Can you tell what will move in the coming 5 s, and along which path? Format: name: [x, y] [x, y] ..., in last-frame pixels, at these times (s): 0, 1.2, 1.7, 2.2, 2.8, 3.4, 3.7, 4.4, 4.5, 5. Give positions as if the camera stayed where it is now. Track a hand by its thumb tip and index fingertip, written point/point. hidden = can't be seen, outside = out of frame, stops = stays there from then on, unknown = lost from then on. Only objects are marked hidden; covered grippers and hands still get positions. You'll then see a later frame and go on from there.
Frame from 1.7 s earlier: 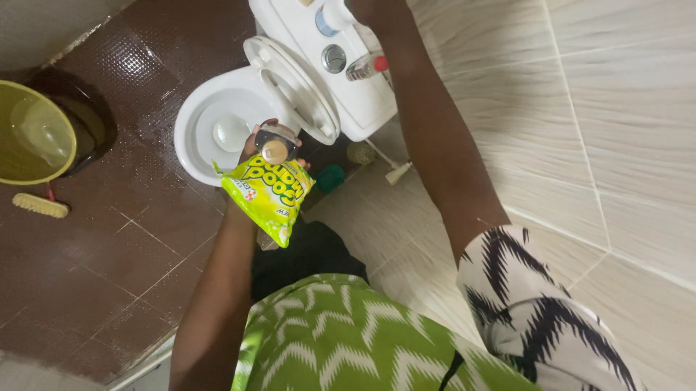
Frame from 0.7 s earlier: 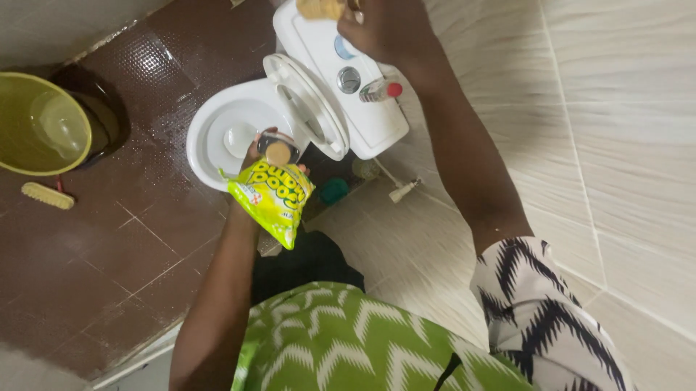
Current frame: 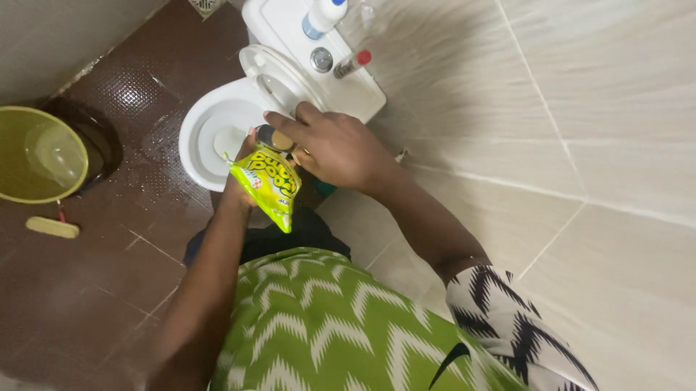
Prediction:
yellow-green detergent packet: [268, 185] [268, 157] [279, 129] [284, 125] [282, 130] [287, 130] [287, 128] [316, 143] [317, 142] [332, 135]
small dark bottle with tan cap: [276, 139] [334, 138] [344, 109] [351, 91] [348, 90] [353, 94] [351, 101] stops
small tan bottle: hidden [322, 162] [331, 118] [339, 98] stops
left hand: [248, 129]/[280, 134] [290, 113]/[299, 115] [306, 91]/[304, 103] [302, 99]/[300, 111] [297, 102]/[296, 114] [293, 102]/[293, 113] [299, 99]/[299, 110] [317, 120]/[314, 127] [317, 119]/[314, 121] [327, 136]/[328, 130]
right hand: [295, 158]/[267, 112] [329, 165]/[341, 148] [335, 124]/[344, 120] [343, 104]/[351, 98] [345, 101]/[352, 97] [339, 99]/[363, 96] [335, 99]/[366, 98] [321, 147]/[325, 143] [323, 150]/[326, 146] [334, 140]/[341, 133]

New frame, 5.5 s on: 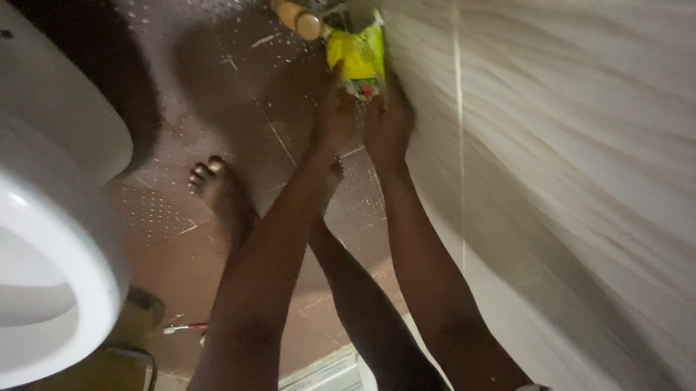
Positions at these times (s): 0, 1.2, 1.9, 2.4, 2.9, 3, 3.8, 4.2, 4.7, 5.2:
yellow-green detergent packet: [358, 56] [387, 196] stops
white bottle with blue cap: hidden hidden hidden hidden hidden hidden hidden outside outside [186, 237]
left hand: [349, 91]/[342, 64] outside outside unknown
right hand: [374, 94]/[381, 66] outside unknown

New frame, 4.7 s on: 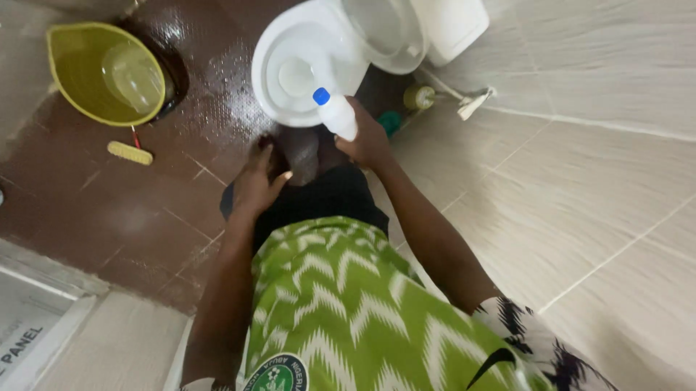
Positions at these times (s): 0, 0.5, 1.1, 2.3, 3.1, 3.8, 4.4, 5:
white bottle with blue cap: [339, 117] [350, 79] [335, 63] [345, 84] [357, 95] [398, 87] [380, 71] [353, 57]
left hand: [291, 172]/[268, 140] [291, 149]/[280, 137] [296, 148]/[291, 136] [295, 147]/[292, 137] [300, 146]/[296, 136] [301, 143]/[297, 134] [304, 147]/[299, 136] [305, 148]/[300, 133]
right hand: [335, 139]/[344, 95] [346, 77]/[361, 60] [336, 59]/[346, 52] [346, 53]/[347, 66] [353, 88]/[353, 82] [384, 73]/[387, 63] [367, 42]/[384, 39] [343, 31]/[364, 28]

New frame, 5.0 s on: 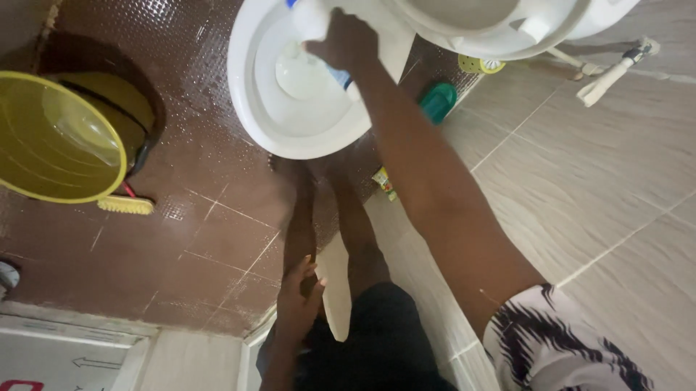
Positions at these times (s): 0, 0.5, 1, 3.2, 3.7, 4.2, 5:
white bottle with blue cap: [329, 47] [346, 112] [515, 172] hidden hidden [579, 81] [358, 233]
left hand: [323, 282]/[306, 256] [325, 284]/[312, 255] [365, 277]/[349, 248] [310, 246]/[292, 227] [309, 250]/[292, 233] [315, 234]/[297, 217] [296, 312]/[275, 306]
right hand: [305, 46]/[336, 18] [332, 118]/[351, 79] [496, 183]/[523, 144] unknown

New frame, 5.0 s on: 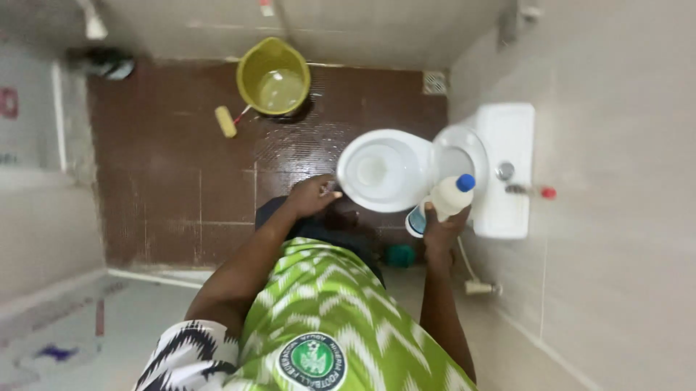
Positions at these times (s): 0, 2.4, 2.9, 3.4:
white bottle with blue cap: [439, 205] outside outside outside
left hand: [338, 197]/[327, 185] [60, 57]/[53, 51] [61, 58]/[55, 52] [64, 63]/[58, 55]
right hand: [429, 204]/[464, 196] outside unknown

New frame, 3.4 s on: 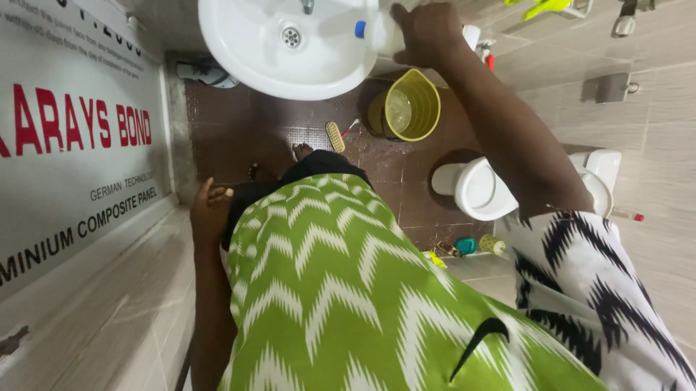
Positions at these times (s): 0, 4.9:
white bottle with blue cap: [413, 35] [417, 85]
right hand: [400, 55]/[398, 7] [403, 80]/[424, 57]

